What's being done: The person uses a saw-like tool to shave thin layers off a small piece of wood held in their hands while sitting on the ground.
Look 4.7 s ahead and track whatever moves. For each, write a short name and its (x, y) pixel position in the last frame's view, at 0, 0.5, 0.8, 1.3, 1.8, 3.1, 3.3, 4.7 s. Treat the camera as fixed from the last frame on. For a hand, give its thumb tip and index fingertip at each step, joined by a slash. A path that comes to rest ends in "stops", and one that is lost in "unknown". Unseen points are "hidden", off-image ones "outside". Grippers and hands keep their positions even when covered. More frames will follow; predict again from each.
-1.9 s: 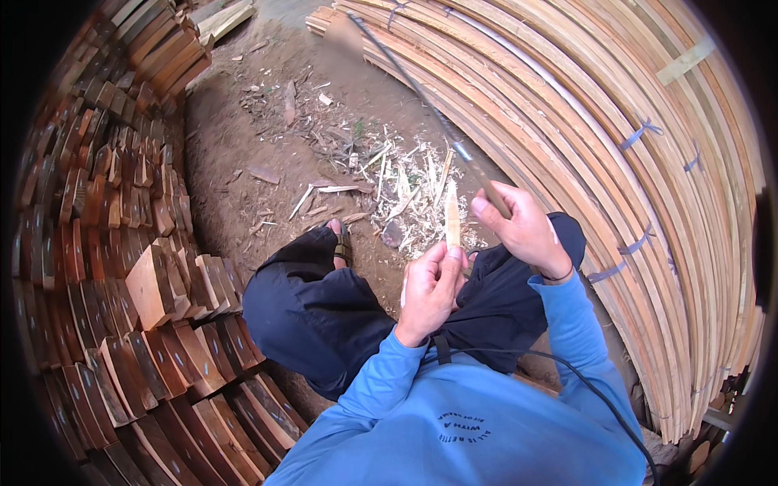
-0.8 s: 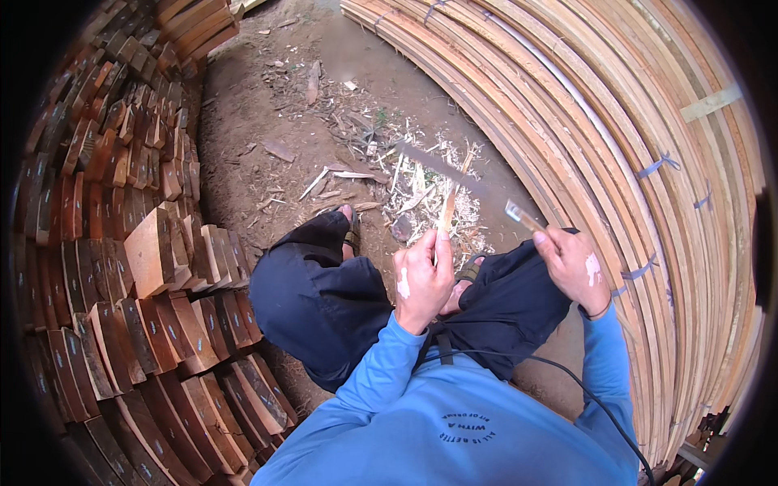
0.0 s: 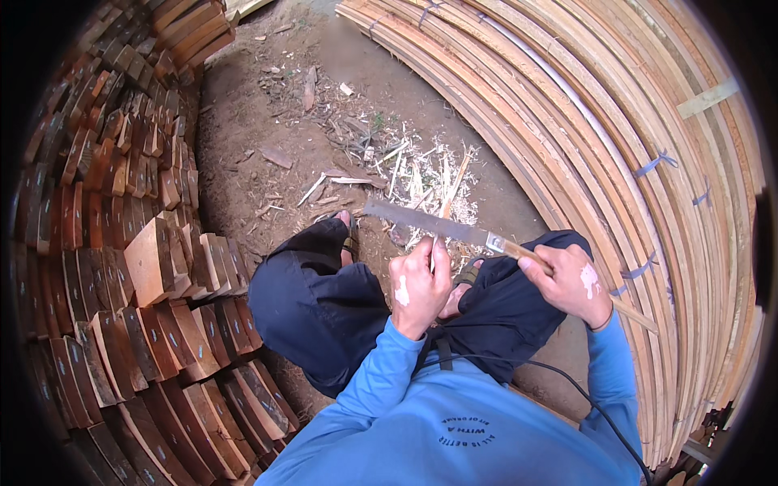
hand saw with wooden handle: (495, 243) (523, 197) (492, 243) (499, 217) (511, 199) (491, 234) (520, 196) (505, 141)
small pointed piece of pale wood: (441, 226) (441, 226) (442, 227) (444, 223) (449, 218) (441, 223) (446, 221) (484, 236)
left hand: (439, 244)/(438, 257) (441, 243)/(439, 257) (440, 240)/(438, 256) (441, 243)/(438, 256) (442, 247)/(438, 258) (440, 244)/(437, 254) (442, 246)/(440, 255) (478, 262)/(481, 283)
right hand: (525, 261)/(547, 271) (540, 229)/(555, 245) (523, 262)/(545, 271) (530, 238)/(549, 253) (534, 224)/(553, 239) (524, 253)/(549, 264) (537, 228)/(555, 244) (499, 206)/(497, 216)

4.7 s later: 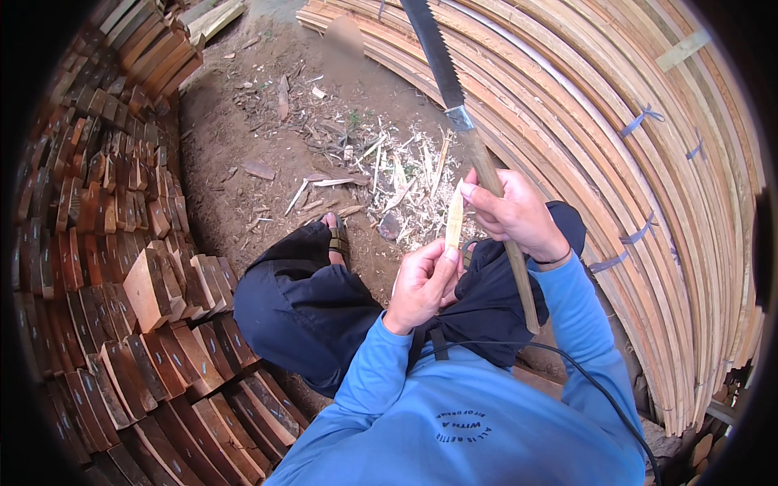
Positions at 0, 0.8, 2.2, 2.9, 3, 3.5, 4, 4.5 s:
hand saw with wooden handle: (461, 119) (485, 228) (460, 211) (472, 226) (471, 225) (516, 149) (511, 161) (461, 212)
small pointed piece of pale wood: (455, 221) (412, 212) (403, 203) (407, 203) (406, 204) (395, 204) (395, 201) (402, 197)
left hand: (452, 249)/(459, 270) (405, 234)/(425, 258) (400, 230)/(413, 252) (397, 233)/(410, 260) (397, 234)/(409, 260) (399, 232)/(413, 257) (403, 231)/(416, 252) (409, 232)/(423, 258)
right hand: (464, 187)/(466, 199) (503, 243)/(532, 245) (481, 222)/(508, 218) (495, 237)/(522, 241) (494, 236)/(522, 238) (539, 167)/(544, 204) (535, 178)/(537, 212) (492, 223)/(518, 230)

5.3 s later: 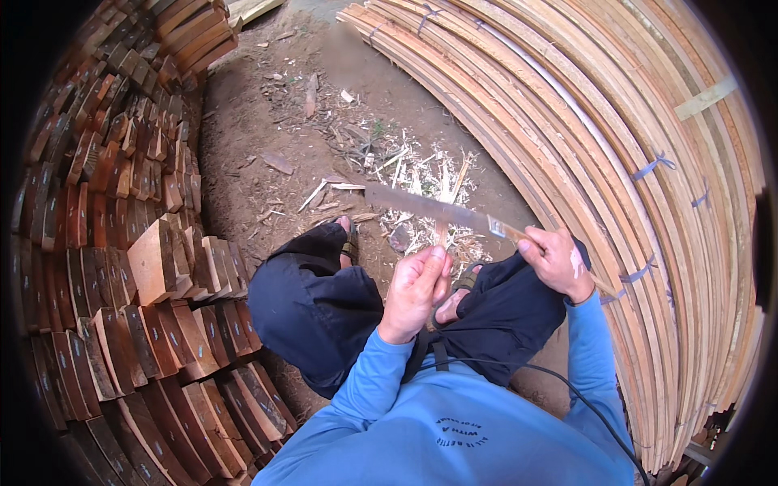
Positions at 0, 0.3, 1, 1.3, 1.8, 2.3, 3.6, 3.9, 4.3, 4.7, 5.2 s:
hand saw with wooden handle: (496, 227) (514, 195) (504, 190) (488, 221) (502, 189) (503, 199) (488, 192) (498, 213) (496, 244) (502, 224) (517, 200)
small pointed piece of pale wood: (442, 222) (458, 227) (453, 224) (441, 218) (449, 225) (449, 229) (483, 251) (430, 225) (432, 225) stops
left hand: (438, 248)/(446, 274) (445, 256)/(450, 285) (442, 252)/(449, 278) (438, 246)/(446, 273) (441, 250)/(448, 277) (440, 255)/(447, 285) (472, 264)/(474, 280) (431, 240)/(440, 260) stops
right hand: (520, 240)/(539, 251) (534, 215)/(548, 234) (524, 208)/(536, 227) (513, 233)/(532, 247) (520, 208)/(533, 227) (521, 223)/(538, 237) (496, 233)/(502, 234) (524, 238)/(537, 250) (525, 262)/(548, 265) (528, 246)/(545, 260) (536, 223)/(552, 239)

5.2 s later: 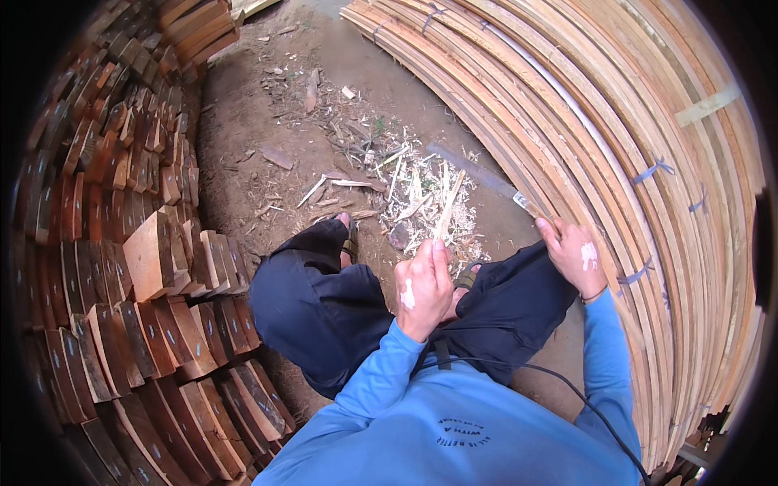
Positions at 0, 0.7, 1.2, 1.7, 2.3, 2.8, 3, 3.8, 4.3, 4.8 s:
hand saw with wooden handle: (520, 200) (502, 212) (511, 197) (487, 227) (474, 234) (506, 198) (487, 230) (495, 231) (483, 240) (528, 186)
small pointed piece of pale wood: (444, 224) (435, 223) (441, 225) (436, 226) (429, 224) (434, 221) (431, 225) (428, 227) (434, 230) (451, 223)
right hand: (539, 223)/(554, 239) (529, 236)/(548, 253) (533, 220)/(549, 232) (516, 250)/(539, 257) (511, 254)/(535, 264) (533, 225)/(551, 246) (520, 255)/(542, 262) (528, 253)/(549, 262) (516, 264)/(542, 274) (542, 214)/(552, 237)

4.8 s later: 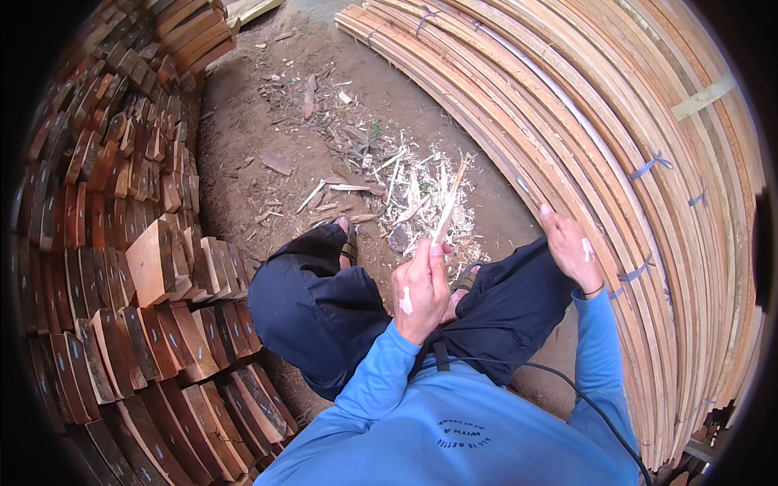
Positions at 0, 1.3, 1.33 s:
hand saw with wooden handle: (523, 185) (495, 239) (496, 242)
right hand: (537, 213)/(549, 236) (519, 255)/(538, 264) (519, 258)/(539, 266)

